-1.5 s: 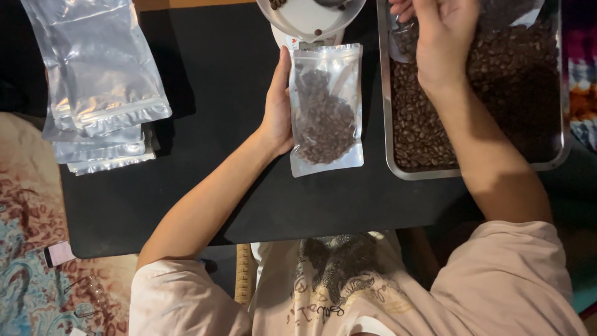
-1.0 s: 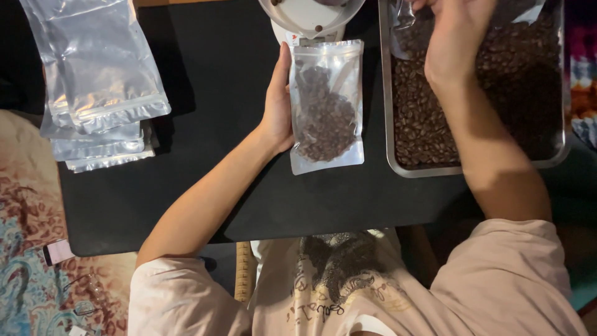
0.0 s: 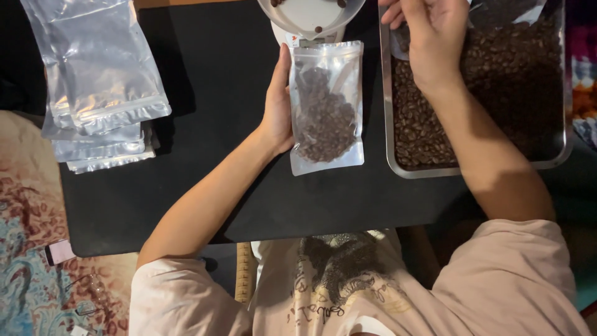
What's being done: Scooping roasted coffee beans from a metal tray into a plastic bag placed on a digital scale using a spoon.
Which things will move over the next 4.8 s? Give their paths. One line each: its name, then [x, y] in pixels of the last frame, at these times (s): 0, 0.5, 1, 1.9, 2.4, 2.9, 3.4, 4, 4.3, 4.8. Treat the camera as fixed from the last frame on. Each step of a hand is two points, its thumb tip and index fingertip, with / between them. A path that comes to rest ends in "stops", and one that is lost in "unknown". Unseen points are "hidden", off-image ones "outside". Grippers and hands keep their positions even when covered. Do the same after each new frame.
metal spoon: hidden [331, 10] [343, 4] [315, 4] [341, 1] outside outside stops
left hand: [284, 48]/[343, 54] [285, 48]/[343, 56] [285, 48]/[343, 58] [286, 47]/[342, 59] [282, 48]/[343, 58] [287, 53]/[338, 50] [320, 80]/[293, 55] [359, 145]/[342, 136] [363, 144]/[350, 137] [359, 143]/[347, 137]
right hand: outside outside outside/[420, 1] [396, 15]/[374, 7] outside unknown

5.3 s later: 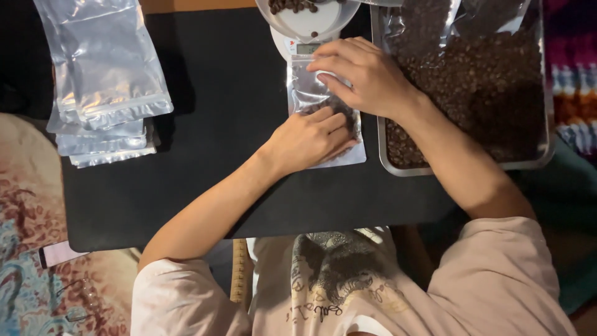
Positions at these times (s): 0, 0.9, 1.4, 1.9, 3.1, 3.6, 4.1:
metal spoon: [381, 2] hidden hidden hidden hidden hidden [322, 11]
left hand: [356, 140]/[336, 135] [332, 93]/[319, 52] [291, 62]/[344, 60] [283, 58]/[344, 72] [287, 57]/[348, 67] [282, 55]/[342, 61] [282, 55]/[342, 61]
right hand: [320, 74]/[310, 68] [341, 54]/[343, 42] [340, 63]/[345, 53] outside/[415, 9] [372, 7]/[368, 12] unknown

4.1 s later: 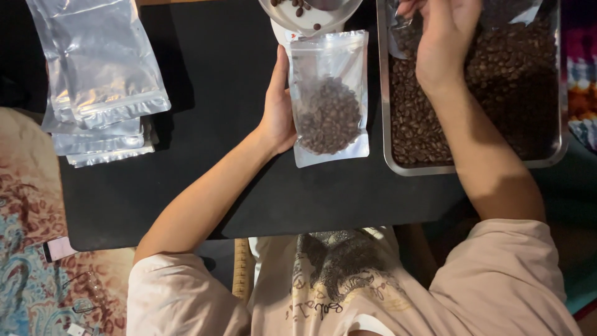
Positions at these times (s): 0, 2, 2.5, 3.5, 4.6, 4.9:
metal spoon: [324, 3] [334, 3] [334, 6] [335, 14] [319, 3] [323, 5]

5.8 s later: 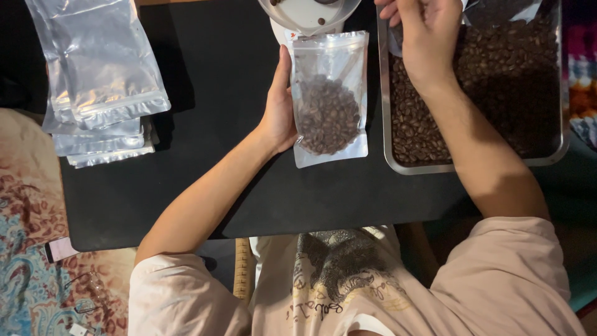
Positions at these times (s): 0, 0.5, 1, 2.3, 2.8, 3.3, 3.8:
left hand: [283, 51]/[340, 53] [282, 52]/[347, 62] [283, 51]/[340, 52] [283, 52]/[342, 58] stops

